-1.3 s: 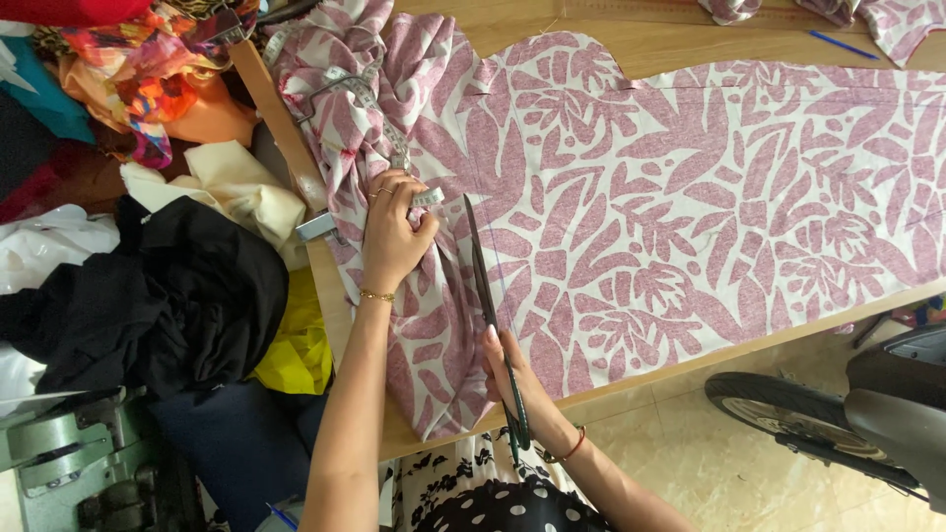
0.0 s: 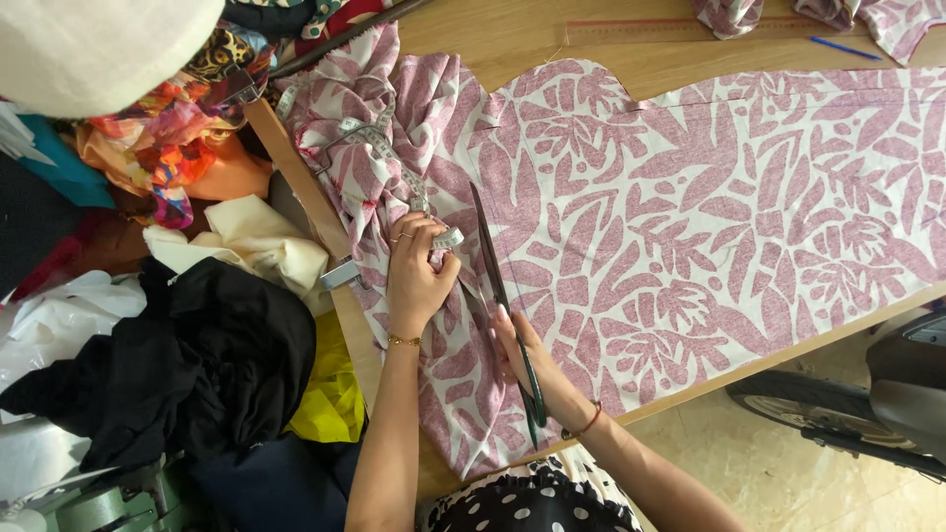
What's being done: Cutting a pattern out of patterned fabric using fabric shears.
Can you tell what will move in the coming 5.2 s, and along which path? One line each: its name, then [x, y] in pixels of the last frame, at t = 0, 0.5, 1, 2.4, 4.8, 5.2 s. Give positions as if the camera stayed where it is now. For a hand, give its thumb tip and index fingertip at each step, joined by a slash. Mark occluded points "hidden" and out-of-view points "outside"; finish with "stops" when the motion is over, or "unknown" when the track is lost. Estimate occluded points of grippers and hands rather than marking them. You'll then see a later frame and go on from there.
black fabric shears: [504, 310] [502, 294] [496, 269] [512, 256] [920, 302] outside
bunched pink leaf-print fabric remnant: [387, 185] [387, 180] [386, 178] [412, 177] hidden hidden
white measuring tape: [393, 160] [395, 158] [393, 157] [423, 171] hidden hidden
right hand: [501, 312]/[494, 333] [500, 295]/[487, 316] [491, 271]/[483, 294] [502, 245]/[490, 272] [885, 348]/[893, 320] [938, 222]/[937, 178]

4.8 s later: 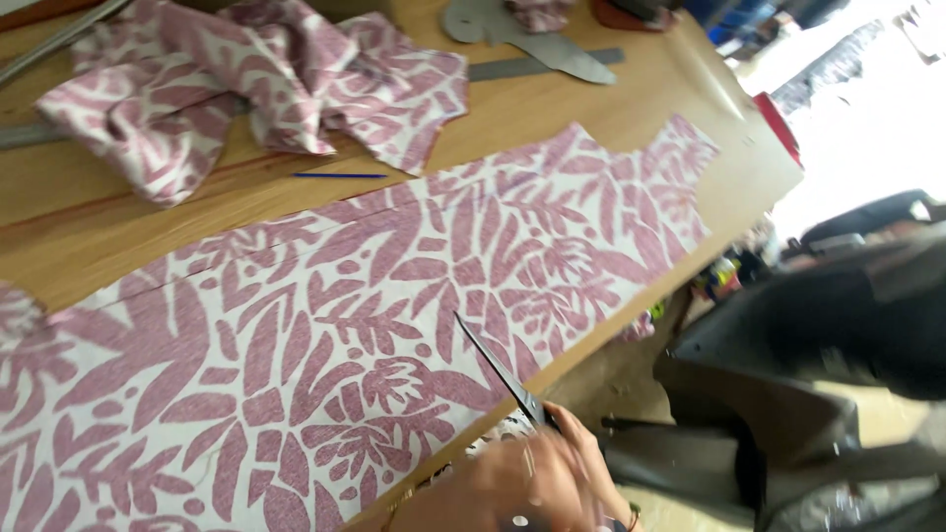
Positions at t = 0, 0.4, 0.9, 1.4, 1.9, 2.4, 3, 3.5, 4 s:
black fabric shears: [525, 399] [521, 260] [444, 158] [402, 120] [412, 112] stops
pink leaf-print dress panel: [296, 347] [296, 347] [296, 347] [296, 347] [296, 347] [402, 339] [407, 370] [361, 417] [344, 448]
narrow pink fabric offcut strip: [310, 225] [310, 225] [310, 225] [358, 206] [331, 190] [345, 187] stops
right hand: [523, 450]/[538, 408] [536, 297]/[523, 248] [468, 175]/[434, 142] [432, 134]/[391, 103] [448, 132]/[429, 93] [576, 222]/[572, 186] [605, 190]/[602, 155] [503, 225]/[488, 202] outside

